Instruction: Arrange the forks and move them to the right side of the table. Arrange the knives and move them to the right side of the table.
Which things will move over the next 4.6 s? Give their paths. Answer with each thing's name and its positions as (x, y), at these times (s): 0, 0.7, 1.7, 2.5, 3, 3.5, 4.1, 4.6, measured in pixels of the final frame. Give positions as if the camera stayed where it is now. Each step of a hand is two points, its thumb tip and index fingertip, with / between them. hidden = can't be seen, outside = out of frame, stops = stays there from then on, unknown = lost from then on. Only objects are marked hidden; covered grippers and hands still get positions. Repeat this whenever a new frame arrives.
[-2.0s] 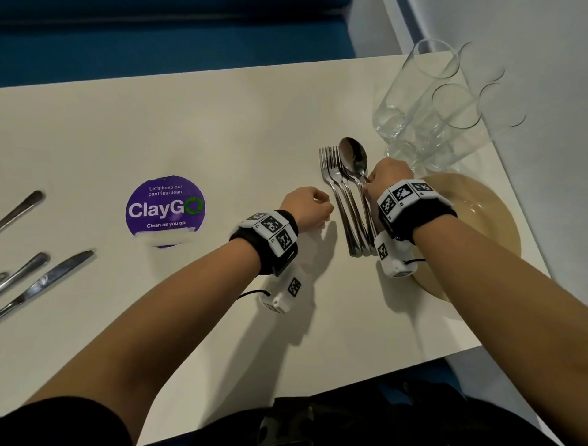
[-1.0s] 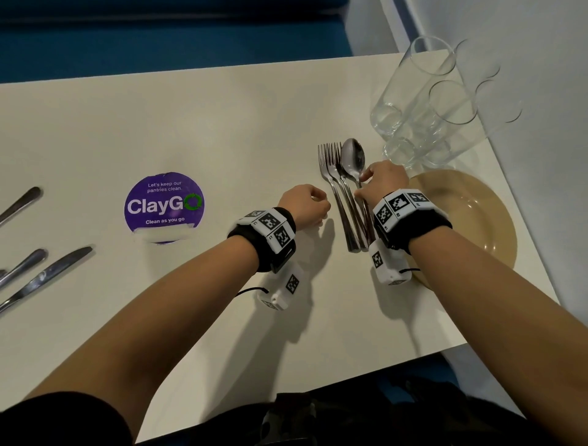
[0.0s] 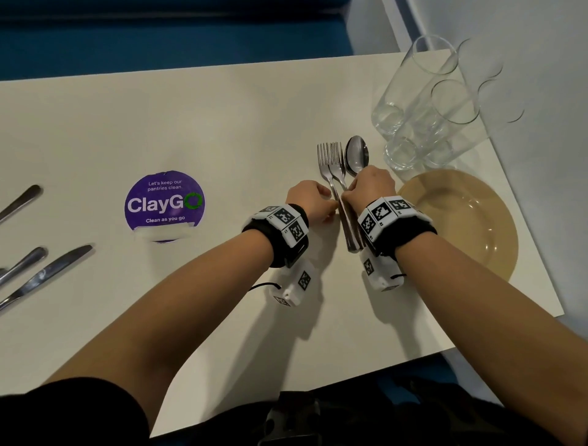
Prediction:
bunch of metal forks: (344, 192) (333, 194) (330, 181) stops
metal table knife: (29, 286) (29, 286) (29, 286) (56, 281) (76, 291) (66, 263) (61, 235) (45, 209)
metal table knife: (13, 272) (13, 272) (13, 272) (31, 273) (56, 271) (26, 266) (33, 260) (19, 226)
left hand: (336, 201)/(331, 196) (324, 198)/(335, 206) (290, 199)/(290, 190) outside outside outside outside outside
right hand: (345, 193)/(351, 190) (334, 193)/(338, 194) (322, 173)/(327, 167) outside outside/(8, 302) outside outside outside

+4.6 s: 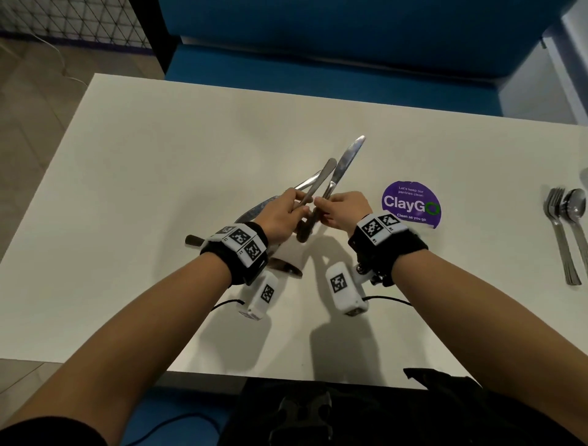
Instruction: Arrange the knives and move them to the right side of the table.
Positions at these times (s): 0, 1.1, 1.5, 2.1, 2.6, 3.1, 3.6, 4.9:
metal table knife: (331, 189) (309, 180) (300, 174) (259, 178) (227, 176) (176, 188) (129, 196) (421, 214)
metal table knife: (306, 196) (298, 174) (271, 179) (254, 188) (227, 181) (200, 190) (175, 199) (376, 207)
metal table knife: (280, 196) (280, 196) (280, 196) (292, 209) (300, 192) (220, 189) (192, 200) (384, 206)
metal table knife: (243, 257) (243, 257) (243, 257) (243, 257) (243, 257) (243, 257) (215, 235) (433, 185)
left hand: (306, 206)/(310, 201) (298, 186)/(291, 175) (278, 184)/(293, 193) (264, 189)/(270, 199) (239, 185)/(246, 189) (204, 186)/(221, 203) (193, 209)/(181, 221) (382, 200)/(394, 220)
right hand: (314, 199)/(315, 211) (304, 199)/(300, 198) (288, 191)/(288, 189) (295, 197)/(292, 194) (307, 194)/(305, 191) (210, 187)/(219, 199) (216, 236)/(224, 233) (402, 203)/(406, 209)

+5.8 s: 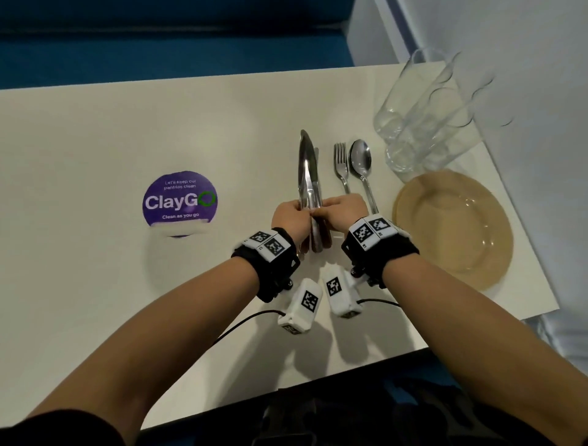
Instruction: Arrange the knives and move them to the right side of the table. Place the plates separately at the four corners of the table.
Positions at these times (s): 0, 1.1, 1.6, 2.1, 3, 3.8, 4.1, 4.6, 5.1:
metal table knife: (311, 191) (327, 192) (318, 188) stops
metal table knife: (316, 193) (331, 193) stops
metal table knife: (309, 187) (319, 194) stops
tan plate: (452, 234) (452, 234) (452, 234) (452, 234) (452, 234) (414, 226) (294, 206) (198, 313) (198, 301)
tan plate: hidden hidden hidden hidden hidden (418, 226) (303, 208) (225, 222) (84, 242)
tan plate: hidden hidden hidden hidden hidden (430, 231) (303, 214) (209, 229) (61, 248)
tan plate: (454, 231) (454, 231) (454, 231) (454, 231) (454, 231) (421, 224) (310, 203) (228, 217) (109, 230)
left hand: (306, 211)/(318, 213) (313, 199)/(307, 211) (325, 207)/(304, 198) (325, 208)/(305, 198) (364, 196)/(347, 178) (365, 187)/(369, 200) (223, 189)/(226, 192) (139, 273)/(136, 273) outside/(11, 236)
right hand: (305, 210)/(309, 212) (331, 205)/(336, 203) (352, 190)/(354, 185) (353, 194)/(357, 197) (397, 180)/(404, 170) (458, 253)/(484, 250) (354, 211)/(380, 209) (263, 213)/(291, 205) (132, 215)/(152, 202)

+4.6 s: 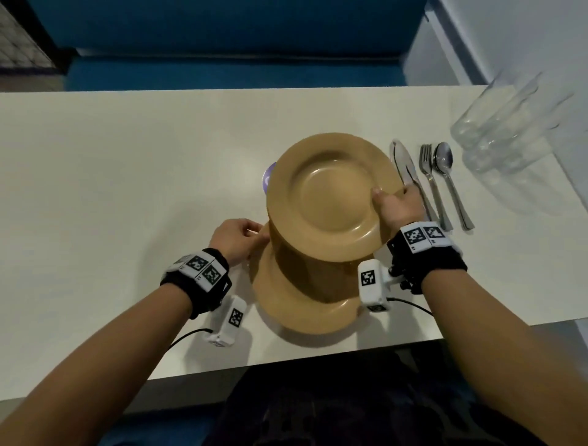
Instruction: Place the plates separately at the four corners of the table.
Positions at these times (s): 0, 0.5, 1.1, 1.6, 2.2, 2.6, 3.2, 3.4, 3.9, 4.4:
tan plate: (334, 199) (237, 199) (26, 281) (17, 299) stops
tan plate: (334, 198) (241, 199) (109, 206) (114, 192) (148, 155) (125, 145) (53, 135) (48, 135) (36, 132) (37, 133)
tan plate: (334, 196) (242, 197) (119, 199) (126, 187) (271, 126) (265, 127) stops
left hand: (270, 231)/(266, 232) (167, 192)/(177, 193) outside (33, 177)/(51, 183) (95, 157)/(97, 164) (73, 155)/(76, 158) (1, 151)/outside outside outside outside
right hand: (379, 188)/(396, 186) (275, 182)/(286, 175) (137, 189)/(161, 190) (149, 177)/(169, 181) (278, 151)/(274, 161) (172, 157)/(187, 158) (94, 156)/(123, 130) (92, 157)/(117, 131) (82, 153)/(115, 133) (63, 233)/(88, 202)

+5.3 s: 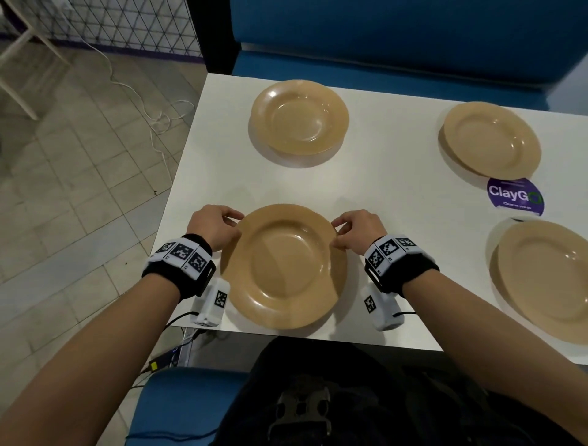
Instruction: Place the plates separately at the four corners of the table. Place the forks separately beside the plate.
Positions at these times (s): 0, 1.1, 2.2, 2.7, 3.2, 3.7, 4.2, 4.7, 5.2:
tan plate: (553, 280) (553, 280) (540, 287) (543, 291) stops
tan plate: (284, 266) (264, 260) stops
tan plate: (492, 141) (492, 141) (492, 141) (492, 141) (492, 140) (505, 136) stops
left hand: (237, 229)/(244, 217) (352, 198)/(344, 176) (500, 252)/(494, 234) (496, 222)/(479, 208) (458, 153)/(429, 133) (467, 154)/(450, 133) (508, 138)/(491, 115) outside outside
right hand: (335, 245)/(330, 228) (385, 209)/(387, 197) (583, 265)/(567, 243) (572, 241)/(567, 226) (533, 166)/(547, 154) (543, 170)/(552, 153) (574, 163)/(581, 153) outside outside

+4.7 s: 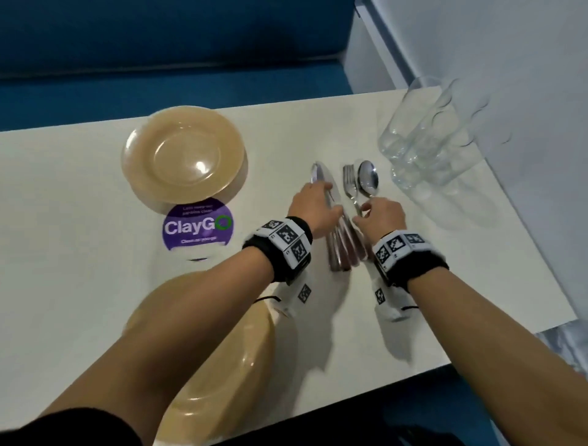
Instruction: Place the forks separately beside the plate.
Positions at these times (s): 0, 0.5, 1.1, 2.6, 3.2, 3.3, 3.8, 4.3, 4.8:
bunch of metal forks: (357, 208) (362, 205) (248, 215) (149, 292) (148, 292) (147, 292) (130, 293) outside outside
metal fork: hidden hidden (226, 226) (104, 386) stops
left hand: (339, 205)/(327, 184) (357, 205)/(352, 205) (227, 217)/(239, 219) (111, 370)/(105, 362) (111, 373)/(108, 361) (112, 372)/(108, 360) (62, 326)/(68, 317) outside outside
right hand: (357, 215)/(362, 212) (362, 209)/(363, 211) (243, 229)/(246, 232) (124, 309)/(135, 298) (122, 310)/(135, 299) (122, 310)/(135, 299) (104, 308)/(115, 300) outside outside

